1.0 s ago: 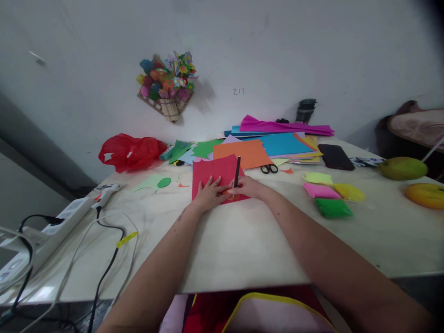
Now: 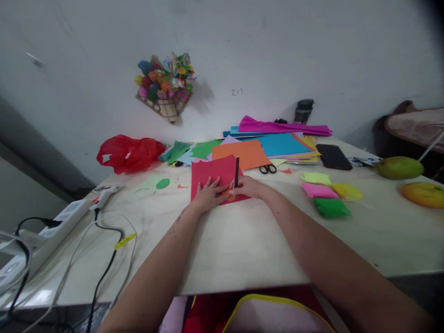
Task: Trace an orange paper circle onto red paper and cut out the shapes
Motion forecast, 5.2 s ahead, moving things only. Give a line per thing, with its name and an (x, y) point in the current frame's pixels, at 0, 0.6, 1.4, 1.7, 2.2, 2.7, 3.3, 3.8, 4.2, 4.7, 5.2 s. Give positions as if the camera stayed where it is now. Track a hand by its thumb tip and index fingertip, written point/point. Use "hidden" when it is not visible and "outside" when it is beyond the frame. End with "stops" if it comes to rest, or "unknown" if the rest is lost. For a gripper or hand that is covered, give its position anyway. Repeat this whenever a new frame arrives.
black pen: (237, 173) (238, 172) (242, 169) stops
right hand: (230, 193)/(231, 192) (233, 192)/(232, 192) (236, 188)/(235, 187) (236, 183)/(237, 183) stops

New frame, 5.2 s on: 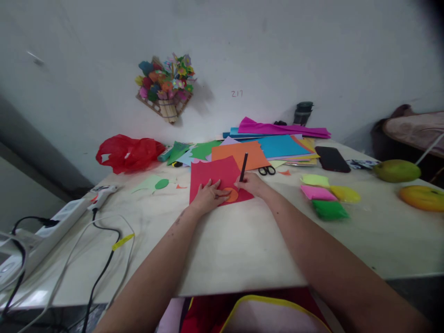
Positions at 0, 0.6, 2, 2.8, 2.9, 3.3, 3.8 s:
black pen: (243, 169) (243, 169) (254, 165) (251, 167) (251, 167) (246, 183) (240, 188)
orange paper circle: (230, 195) (230, 195) (229, 195) (212, 177) (210, 175) (206, 173) (206, 178)
red paper sheet: (219, 179) (219, 179) (219, 179) (221, 188) (221, 185) (219, 185) (218, 187)
right hand: (235, 184)/(236, 186) (235, 184)/(236, 186) (239, 172)/(240, 176) (238, 173)/(238, 177) (239, 173)/(238, 175) (233, 178)/(231, 175) (229, 186)/(225, 181)

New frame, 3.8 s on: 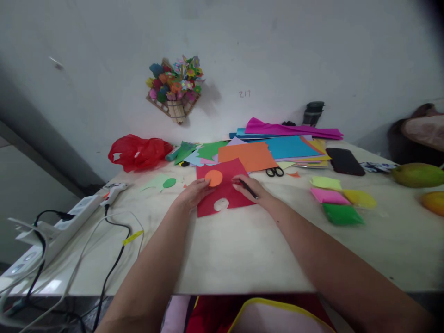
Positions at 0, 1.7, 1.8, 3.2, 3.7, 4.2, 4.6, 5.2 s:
black pen: (248, 189) hidden (252, 187) (239, 197) (254, 178) (255, 181) stops
orange paper circle: (214, 178) (216, 176) (217, 180) (218, 180) (231, 180) (242, 191) stops
left hand: (211, 179)/(215, 180) (211, 177)/(214, 179) (214, 178)/(216, 180) (215, 179)/(216, 182) (227, 179)/(226, 185) (237, 187)/(232, 194) (236, 188)/(233, 192) (235, 190)/(232, 187)

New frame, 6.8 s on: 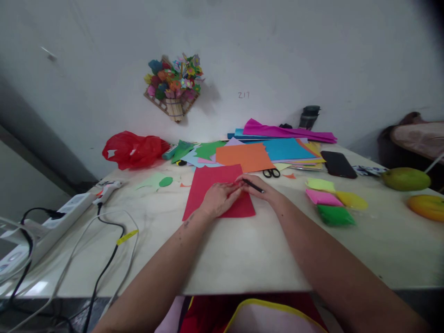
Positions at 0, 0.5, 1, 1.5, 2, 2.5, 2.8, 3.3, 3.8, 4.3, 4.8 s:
black pen: (253, 185) (255, 183) (252, 185) (253, 185) (254, 186) (256, 182) (257, 172) (253, 176) stops
left hand: (240, 192)/(239, 190) (243, 213)/(237, 191) (243, 215)/(238, 192) (243, 215)/(235, 187) (243, 214)/(233, 186) (244, 214)/(241, 195) (243, 212)/(239, 196) (242, 216)/(239, 197) (239, 214)/(236, 197) (232, 197)/(227, 181) (233, 196)/(229, 182)
right hand: (241, 188)/(236, 184) (242, 184)/(238, 179) (242, 188)/(237, 180) (241, 188)/(237, 181) (241, 188)/(236, 182) (243, 181)/(238, 176) (240, 173)/(236, 174) (235, 180)/(234, 183) (235, 179)/(233, 181) (234, 180)/(232, 182) (237, 178)/(234, 178)

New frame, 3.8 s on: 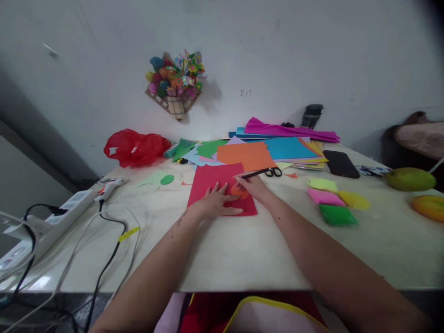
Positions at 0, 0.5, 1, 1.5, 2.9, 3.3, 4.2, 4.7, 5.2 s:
left hand: (240, 213)/(237, 196) (233, 196)/(229, 180) (234, 195)/(230, 181) (235, 195)/(231, 186) (231, 196)/(231, 188) (232, 197)/(230, 186) (235, 199)/(233, 187) (240, 200)/(240, 184) (253, 213)/(248, 193)
right hand: (236, 178)/(235, 180) (236, 179)/(234, 181) (238, 176)/(235, 177) (243, 171)/(240, 173) stops

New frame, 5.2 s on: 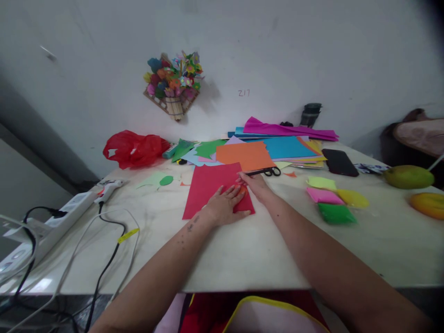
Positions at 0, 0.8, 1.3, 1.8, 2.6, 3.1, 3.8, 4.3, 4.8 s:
black pen: (255, 173) (259, 172) (255, 170) (253, 170) (246, 171) (241, 172) stops
left hand: (252, 213)/(247, 193) (251, 208)/(246, 194) (249, 212)/(243, 195) (238, 210)/(235, 188) (250, 223)/(242, 196) stops
right hand: (240, 173)/(238, 176) (245, 172)/(242, 172) (238, 173)/(238, 178) (236, 175)/(235, 180) (230, 182)/(231, 186) stops

